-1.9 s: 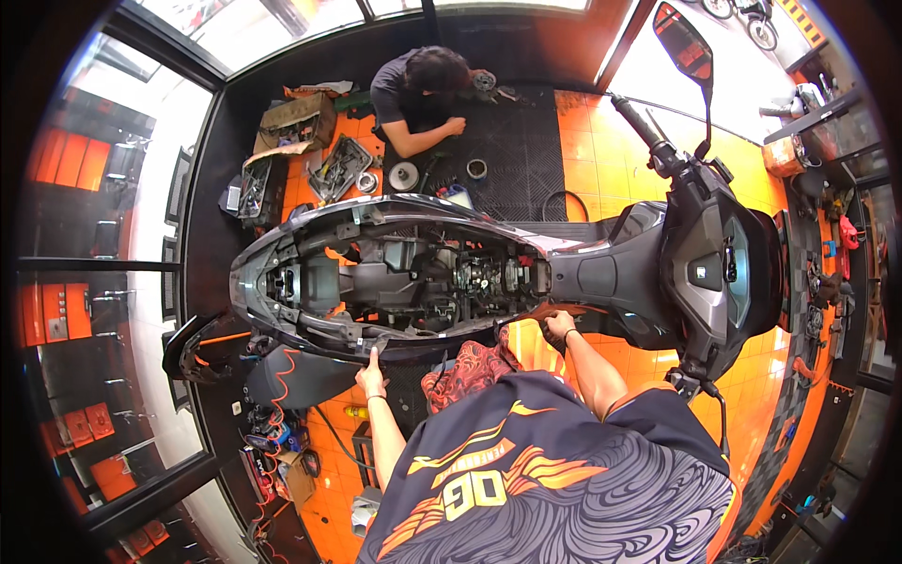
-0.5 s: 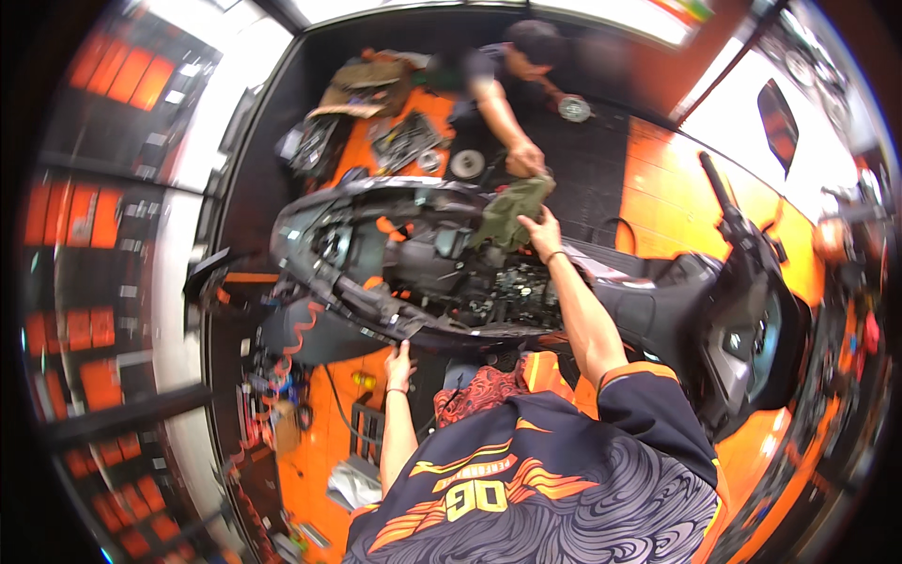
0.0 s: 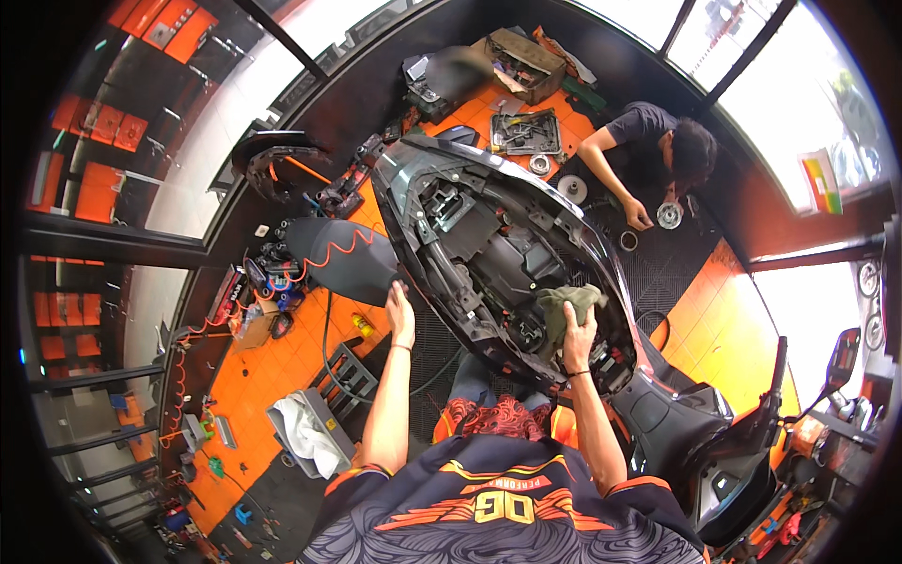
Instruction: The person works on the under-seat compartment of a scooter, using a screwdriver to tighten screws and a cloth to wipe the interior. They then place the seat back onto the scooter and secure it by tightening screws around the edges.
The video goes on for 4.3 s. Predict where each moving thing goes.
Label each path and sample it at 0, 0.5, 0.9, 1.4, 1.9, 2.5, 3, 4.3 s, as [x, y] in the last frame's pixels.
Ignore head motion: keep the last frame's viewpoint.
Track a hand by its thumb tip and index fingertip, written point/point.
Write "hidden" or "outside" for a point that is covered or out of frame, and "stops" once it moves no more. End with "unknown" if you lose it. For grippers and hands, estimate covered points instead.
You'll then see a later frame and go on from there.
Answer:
olive green cloth: [567, 310] [448, 197] [446, 253] [520, 336] [469, 261] [493, 257] [451, 250] [502, 335]
left hand: [392, 284]/[403, 284] [389, 216]/[394, 225] [386, 212]/[393, 227] [379, 207]/[381, 218] [375, 205]/[375, 214] [375, 203]/[376, 213] [373, 204]/[375, 216] [367, 204]/[370, 210]
right hand: [569, 305]/[574, 295] [433, 243]/[436, 223] [438, 297]/[441, 286] [523, 333]/[523, 339] [476, 301]/[479, 284] [490, 266]/[484, 271] [429, 267]/[446, 236] [517, 353]/[514, 338]

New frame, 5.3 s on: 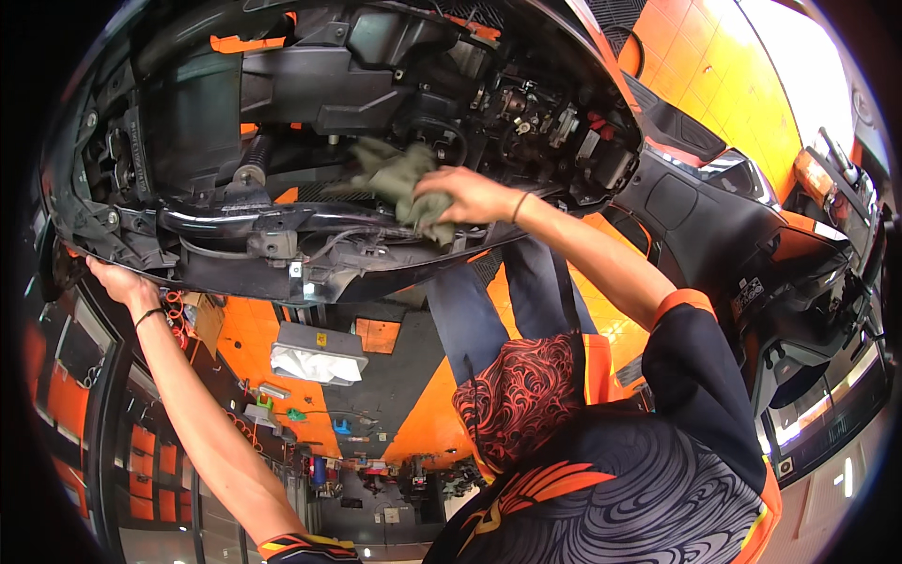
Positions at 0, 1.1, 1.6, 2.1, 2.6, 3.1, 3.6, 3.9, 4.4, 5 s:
olive green cloth: [406, 183] [480, 177] [525, 60] [524, 64] [387, 17] [384, 19] outside [562, 77] [279, 68] [542, 216]
left hand: [89, 255]/[104, 231] [92, 258]/[106, 240] [88, 260]/[103, 231] [87, 259]/[104, 238] [92, 257]/[117, 234] [100, 241]/[122, 224] [103, 235]/[131, 217] [99, 238]/[125, 221] [93, 239]/[123, 220] [119, 231]/[129, 212]
right hand: [439, 222]/[417, 196] [524, 198]/[519, 174] [511, 25]/[548, 29] [531, 90]/[542, 50] [353, 28]/outside [308, 68]/[326, 16] [313, 67]/[261, 30] [535, 95]/[572, 72] [280, 135]/[259, 91] [577, 266]/[580, 247]

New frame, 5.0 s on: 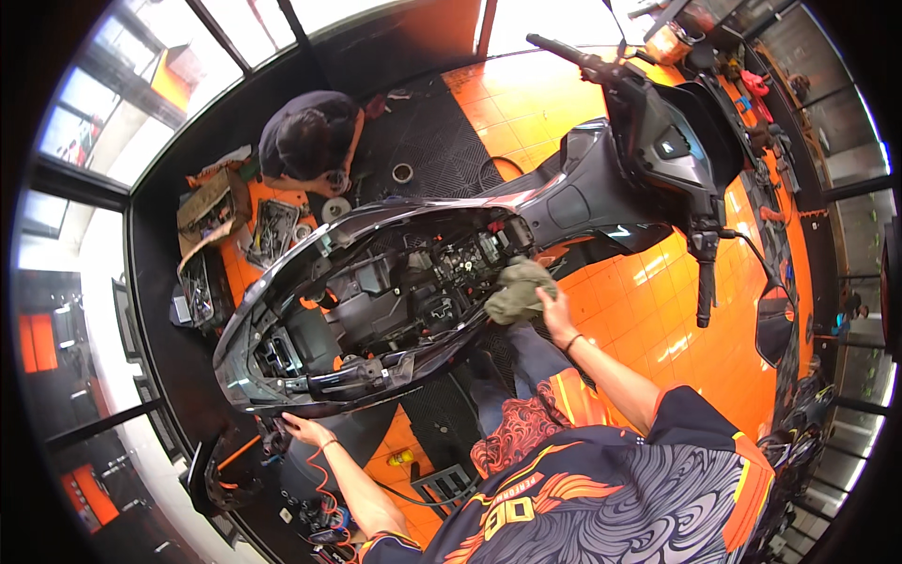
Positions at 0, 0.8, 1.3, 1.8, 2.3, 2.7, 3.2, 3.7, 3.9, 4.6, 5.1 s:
olive green cloth: [517, 292] hidden hidden hidden hidden [566, 344] stops
black scooter seat: [342, 440] [342, 440] [342, 440] [342, 440] [342, 440] [343, 439] [350, 439] [382, 447] stops
orange coiled air hose: [323, 477] [323, 477] [323, 477] [323, 477] [323, 477] [323, 477] [323, 477] [323, 477] [323, 477] [321, 483] [345, 406]
left hand: [281, 412]/[284, 413] [460, 433]/[465, 432] [513, 454]/[523, 453] [468, 477]/[474, 472] [369, 485]/[371, 483] [308, 487]/[316, 493] [323, 506]/[327, 499] [371, 511]/[379, 504] [364, 510]/[375, 505] [313, 495]/[310, 497] [366, 517]/[372, 509]
right hand: [538, 288]/[537, 281] [569, 310]/[569, 303] [528, 256]/[528, 257] [474, 331]/[474, 328] [437, 410]/[441, 400] [383, 366]/[394, 364] [383, 370]/[397, 371] [385, 377]/[398, 368] [382, 372]/[393, 360] stops

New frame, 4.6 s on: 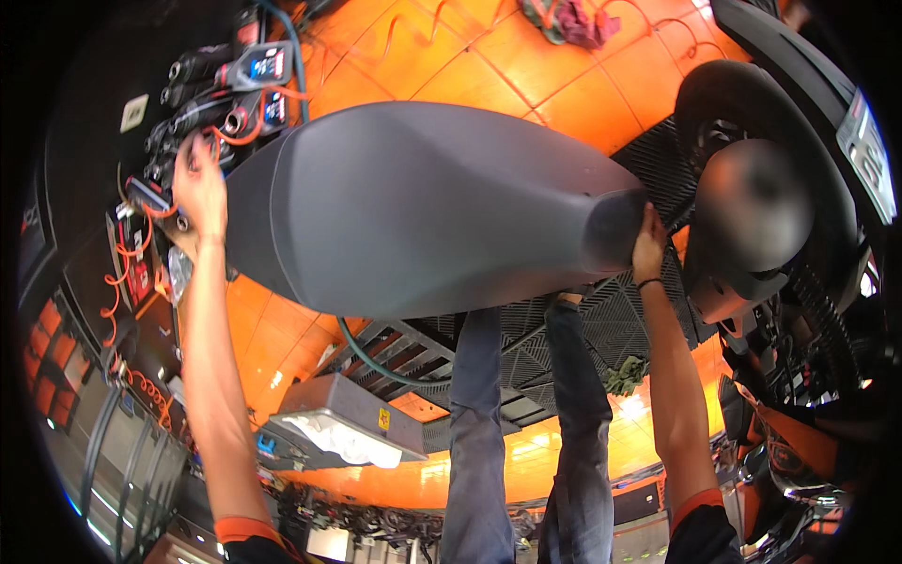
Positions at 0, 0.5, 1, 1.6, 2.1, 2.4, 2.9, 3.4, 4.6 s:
black scooter seat: [430, 209] [431, 210] [428, 218] [392, 405] hidden hidden hidden hidden [862, 376]
orange coiled air hose: [247, 130] [478, 88] [478, 88] [478, 88] hidden hidden hidden hidden hidden
left hand: [202, 144]/[193, 138] [243, 272]/[265, 255] [250, 274]/[264, 255] unknown
right hand: [650, 205]/[649, 207] [647, 202]/[640, 212] [640, 209]/[634, 216] [663, 466]/[651, 448] unknown

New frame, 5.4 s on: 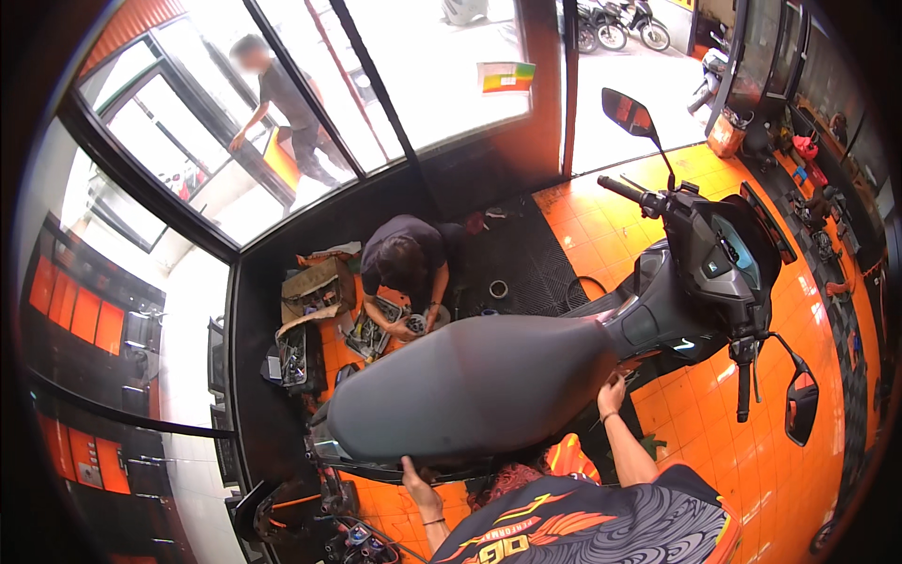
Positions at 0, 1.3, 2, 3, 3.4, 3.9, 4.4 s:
black scooter seat: [472, 388] [693, 227] [722, 282] stops
black plastic storage bin: hidden [486, 394] [491, 397] [485, 406] [489, 411] [486, 416] [487, 425]
left hand: [399, 459]/[423, 457] [727, 370]/[727, 302] [442, 348]/[422, 355] [418, 348]/[419, 368] [426, 346]/[418, 367] [388, 436]/[361, 443] [382, 443]/[355, 450]
right hand: [607, 381]/[617, 373] [612, 393]/[615, 384] [620, 354]/[617, 351] [590, 372]/[589, 366] [520, 412]/[517, 406] [576, 402]/[580, 399] [573, 376]/[578, 374]

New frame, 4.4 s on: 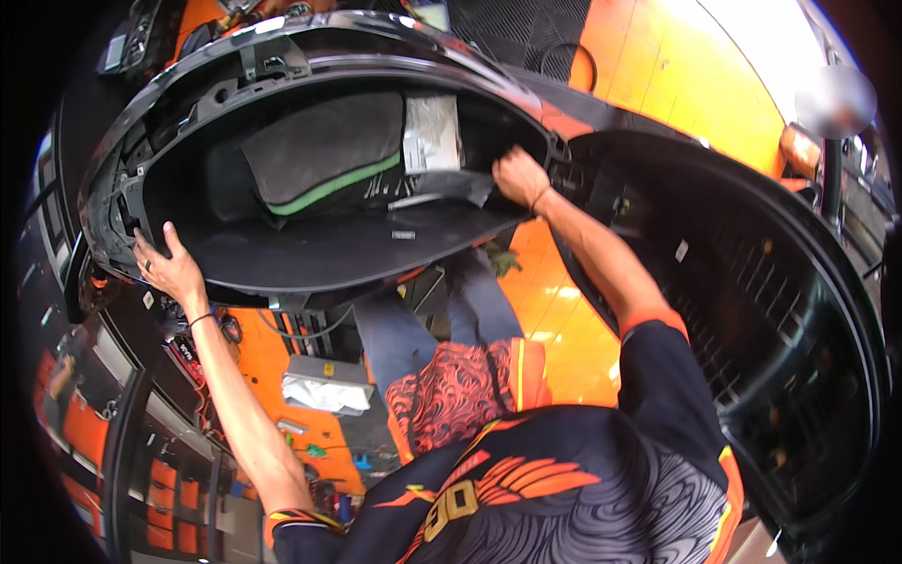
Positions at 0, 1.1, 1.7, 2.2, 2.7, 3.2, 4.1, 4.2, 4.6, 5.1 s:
black plastic storage bin: [338, 183] [335, 174] [307, 191] [306, 196] [304, 191] [291, 199] [362, 127] [379, 125] [381, 119] [389, 114]
left hand: [163, 221]/[131, 234] [176, 197]/[150, 215] [237, 66]/[244, 79] [225, 52]/[238, 78] [194, 97]/[199, 103] [205, 83]/[200, 89] [350, 254]/[324, 239] [362, 246]/[337, 235] [355, 232]/[339, 230] [354, 234]/[335, 234]
right hand: [500, 173]/[507, 174] [251, 63]/[223, 52] [292, 76]/[281, 70] [254, 101]/[237, 95] [266, 91]/[247, 87] [327, 17]/outside [384, 223]/[386, 201] [380, 226]/[380, 201] [372, 208]/[375, 189] [368, 211]/[374, 191]

